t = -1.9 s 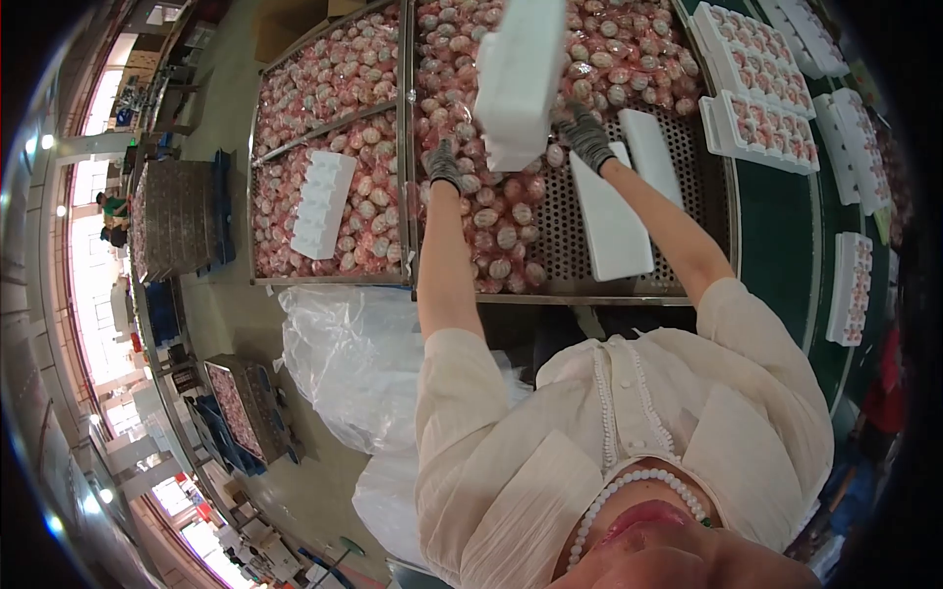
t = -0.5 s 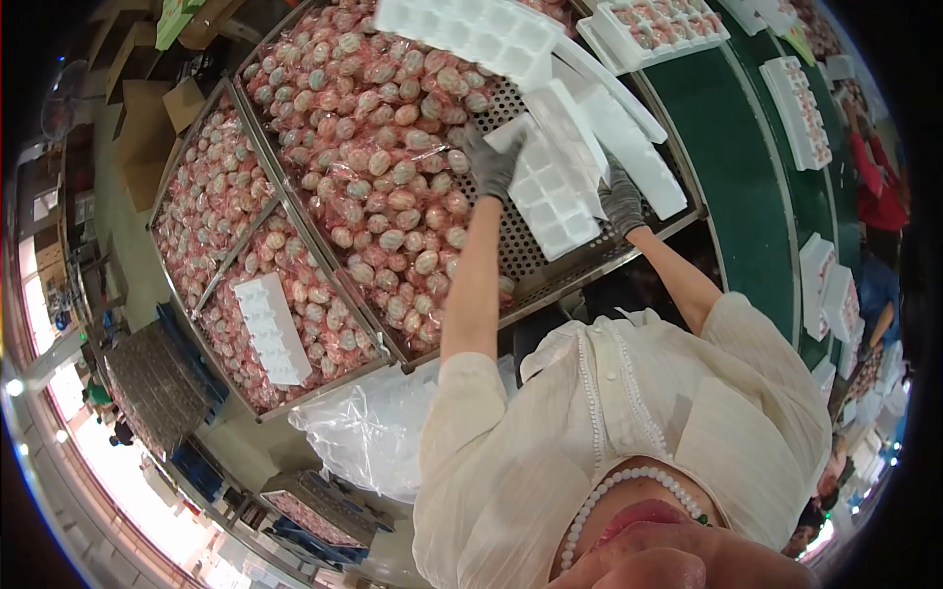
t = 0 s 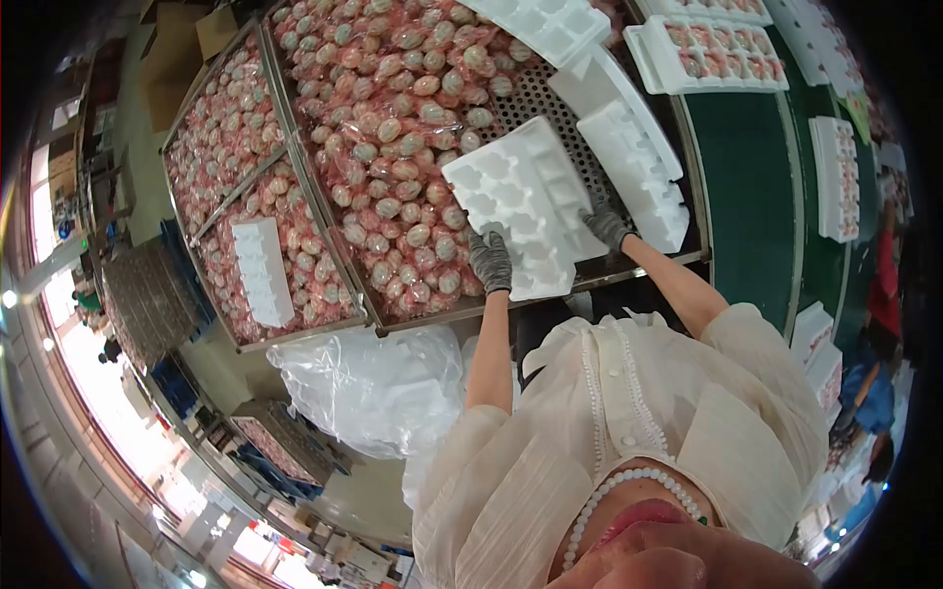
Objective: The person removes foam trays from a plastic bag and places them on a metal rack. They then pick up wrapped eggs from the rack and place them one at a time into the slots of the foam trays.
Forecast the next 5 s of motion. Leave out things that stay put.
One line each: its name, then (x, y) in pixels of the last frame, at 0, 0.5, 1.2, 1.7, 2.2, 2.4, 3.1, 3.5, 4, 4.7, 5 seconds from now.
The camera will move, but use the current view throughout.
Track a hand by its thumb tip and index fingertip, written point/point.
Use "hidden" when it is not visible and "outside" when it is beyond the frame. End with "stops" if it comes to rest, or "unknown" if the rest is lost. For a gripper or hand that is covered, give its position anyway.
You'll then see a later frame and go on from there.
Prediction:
white foam egg tray: (508, 221) (521, 209) (512, 219) (521, 219) stops
white foam egg tray: (542, 18) (542, 18) (542, 18) (542, 18) (542, 18) (542, 18) (542, 18) (542, 18) (587, 80) (586, 3) (586, 21)
plastic-wrapped egg: hidden hidden (447, 124) (462, 169) (514, 155) (500, 153) (497, 161) stops
left hand: (495, 234)/(476, 229) (511, 227)/(485, 226) (499, 223)/(469, 222) (455, 179)/(464, 174) (497, 161)/(495, 153) (496, 172)/(491, 158) (492, 183)/(487, 161) (494, 183)/(493, 169) (501, 183)/(491, 161) (504, 187)/(501, 169) (498, 186)/(494, 169)
right hand: (583, 212)/(591, 191) (562, 175)/(566, 158) (449, 134)/(438, 115) (479, 179)/(480, 164) (508, 166)/(514, 142) (503, 166)/(503, 144) (499, 163)/(503, 161) (500, 164)/(500, 161) (516, 125)/(510, 116) (490, 38)/(478, 31) (475, 66)/(459, 56)

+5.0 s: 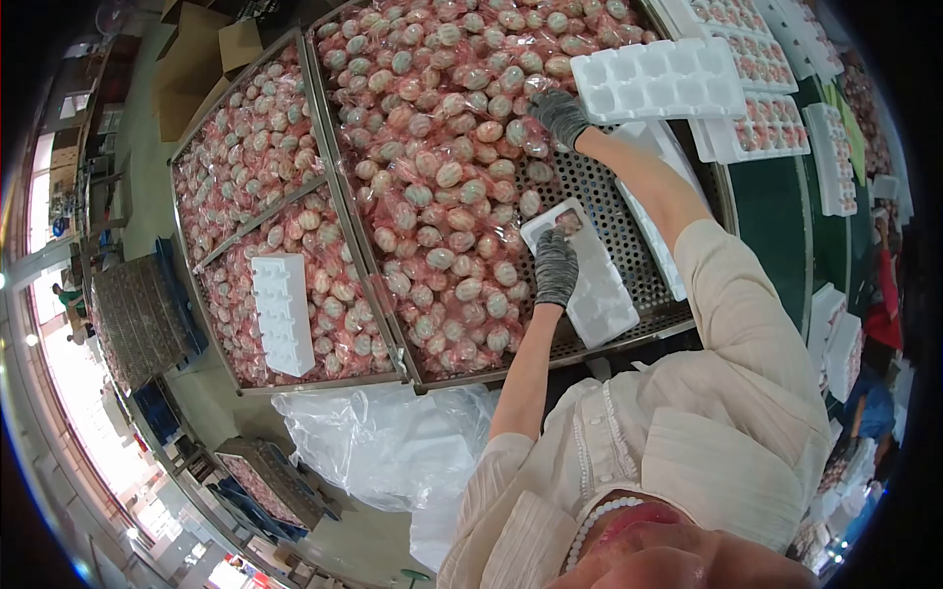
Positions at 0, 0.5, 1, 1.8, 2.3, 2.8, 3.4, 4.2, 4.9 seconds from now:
plastic-wrapped egg: (538, 105) (571, 231) (555, 241) (549, 239) stops
plastic-wrapped egg: hidden hidden hidden hidden (529, 168) (568, 219) (596, 264) (593, 241) (588, 246)
left hand: (565, 246)/(560, 228) (548, 227)/(551, 220) (538, 245)/(538, 245) (538, 241)/(537, 241) (544, 254)/(533, 236) (563, 243)/(559, 228) (589, 284)/(587, 277) (573, 253)/(567, 247) (562, 265)/(558, 254)
right hand: (546, 118)/(531, 106) (576, 228)/(565, 218) (566, 263)/(561, 239) (544, 234)/(546, 230) (538, 177)/(529, 168) (575, 233)/(566, 208) (601, 282)/(604, 248) (592, 253)/(599, 229) (584, 253)/(579, 250)

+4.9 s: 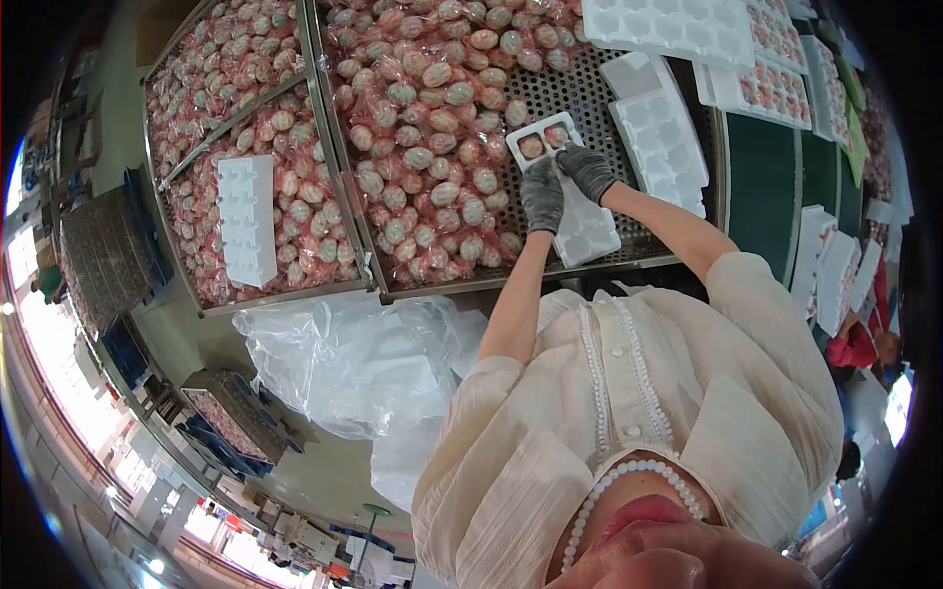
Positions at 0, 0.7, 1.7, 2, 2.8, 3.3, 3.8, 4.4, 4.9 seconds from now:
plastic-wrapped egg: hidden (475, 108) (544, 168) stops
plastic-wrapped egg: hidden hidden hidden hidden (476, 171) (548, 197) (567, 207) (554, 198) (555, 199)
left hand: (547, 173)/(543, 161) (485, 109)/(464, 94) (536, 182)/(531, 177) (534, 188)/(530, 177) (497, 179)/(476, 164) (527, 204)/(527, 198) (548, 201)/(544, 199) (547, 209)/(543, 196) (461, 203)/(432, 184)
right hand: (570, 165)/(566, 162) (577, 165)/(573, 148) (560, 187)/(554, 173) (546, 178)/(552, 170) (545, 184)/(543, 175) (562, 220)/(559, 187) (575, 220)/(567, 194) (559, 212)/(565, 195) (557, 211)/(562, 201)

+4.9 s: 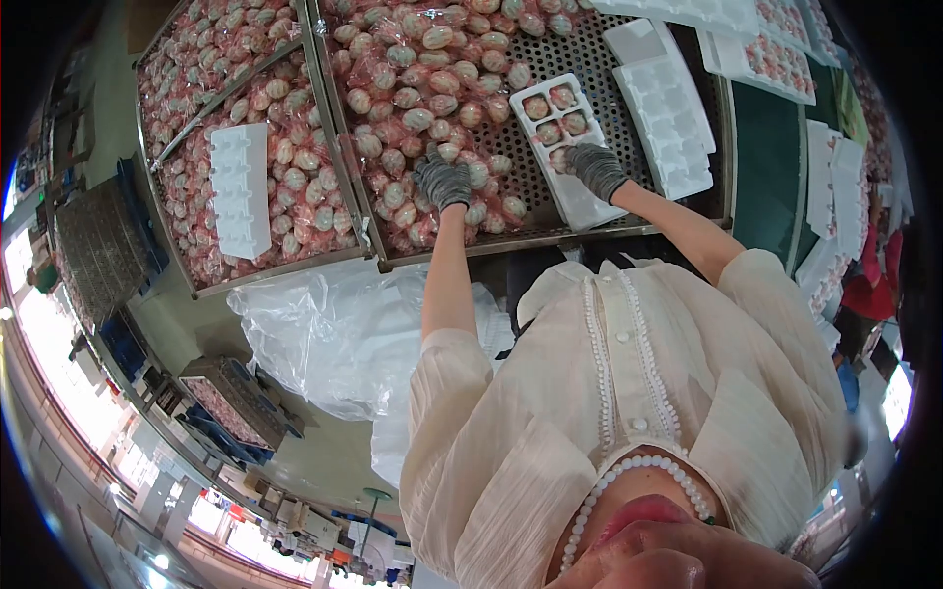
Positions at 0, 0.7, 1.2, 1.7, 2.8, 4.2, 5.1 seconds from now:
plastic-wrapped egg: (429, 168) (535, 168) (581, 177) (614, 167) (588, 152) (582, 154) (573, 153)
left hand: (463, 162)/(433, 144) (519, 166)/(529, 158) (590, 183)/(578, 172) (594, 182)/(589, 165) (582, 148)/(575, 139) (561, 173)/(542, 165) (561, 169)/(558, 147)
right hand: (563, 170)/(567, 161) (579, 190)/(578, 156) (609, 190)/(609, 170) (619, 186)/(612, 154) (592, 165)/(593, 150) (577, 170)/(575, 156) (573, 162)/(580, 158)

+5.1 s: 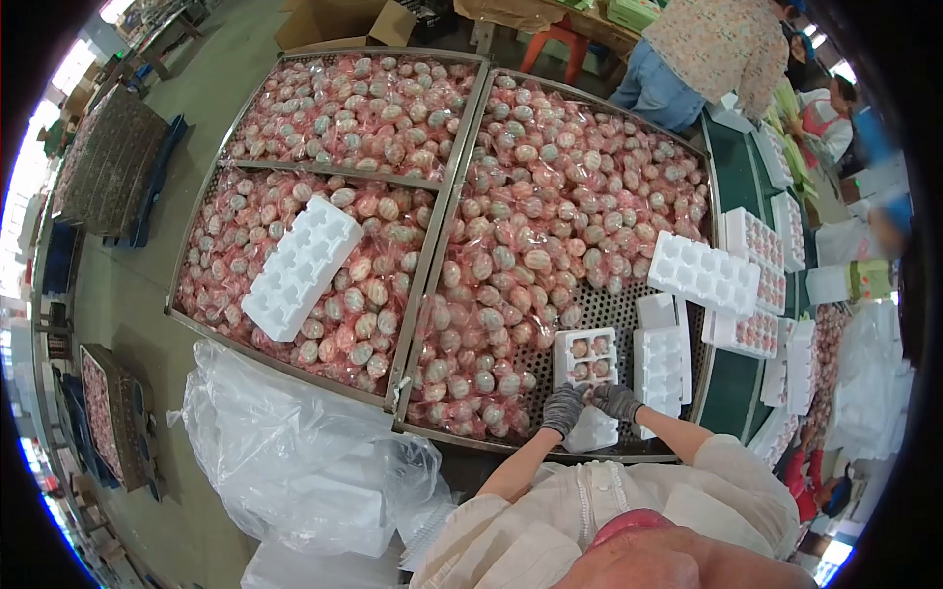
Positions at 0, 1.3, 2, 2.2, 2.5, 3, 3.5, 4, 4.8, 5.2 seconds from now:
plastic-wrapped egg: hidden (483, 310) (601, 414) (610, 424) (612, 422) (610, 417) (602, 414) hidden hidden (608, 412)
plastic-wrapped egg: hidden hidden hidden hidden hidden hidden hidden (504, 381) (589, 411) (591, 423)
left hand: (581, 404)/(584, 386) (498, 317)/(481, 302) (603, 430)/(602, 411) (605, 425)/(602, 412) (599, 418)/(597, 412) (603, 420)/(606, 408) (601, 421)/(604, 412) (531, 399)/(525, 376) (582, 424)/(581, 411) (581, 422)/(583, 409)
right hand: (591, 401)/(595, 399) (574, 386)/(572, 377) (594, 424)/(593, 409) (616, 424)/(606, 416) (616, 443)/(627, 420) (616, 427)/(619, 420) (607, 418)/(609, 415) (596, 408)/(595, 408) (596, 427)/(598, 405) (605, 444)/(608, 419)

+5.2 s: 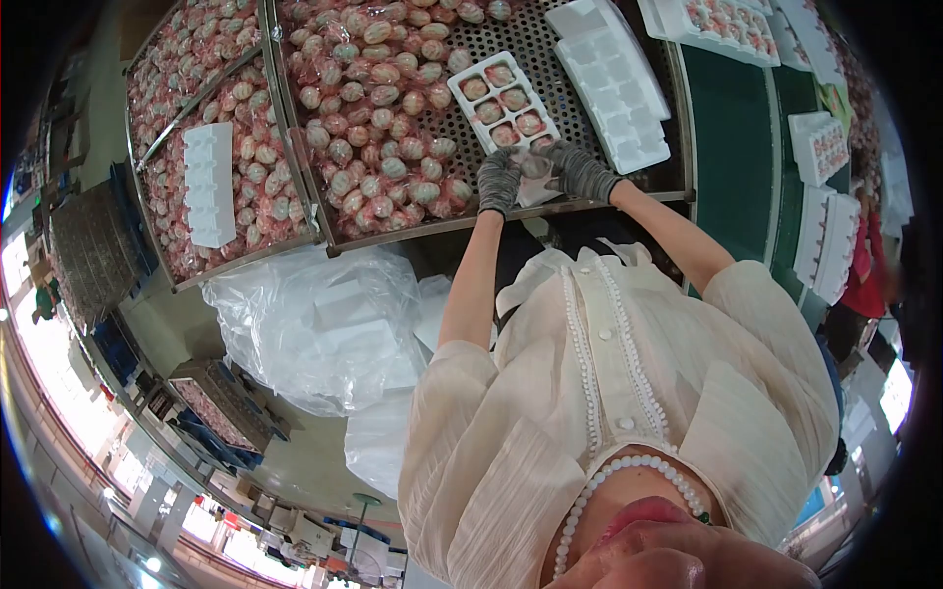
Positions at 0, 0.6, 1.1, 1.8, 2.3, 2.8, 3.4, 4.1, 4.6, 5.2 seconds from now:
plastic-wrapped egg: hidden hidden hidden hidden (436, 149) (494, 153) (575, 172) (569, 172) (565, 176) hidden
left hand: (514, 166)/(511, 151) (511, 173)/(507, 164) (516, 179)/(510, 167) (510, 182)/(507, 166) (436, 142)/(423, 142) (476, 164)/(473, 160) (563, 178)/(561, 168) (558, 188)/(556, 167) (562, 191)/(563, 178) (454, 182)/(450, 177)
right hand: (550, 184)/(538, 151) (534, 180)/(541, 158) (527, 165)/(532, 149) (524, 168)/(525, 157) (527, 165)/(525, 163) (534, 149)/(526, 132) (577, 179)/(578, 160) (576, 176)/(576, 169) (570, 176)/(570, 171) (548, 177)/(556, 173)

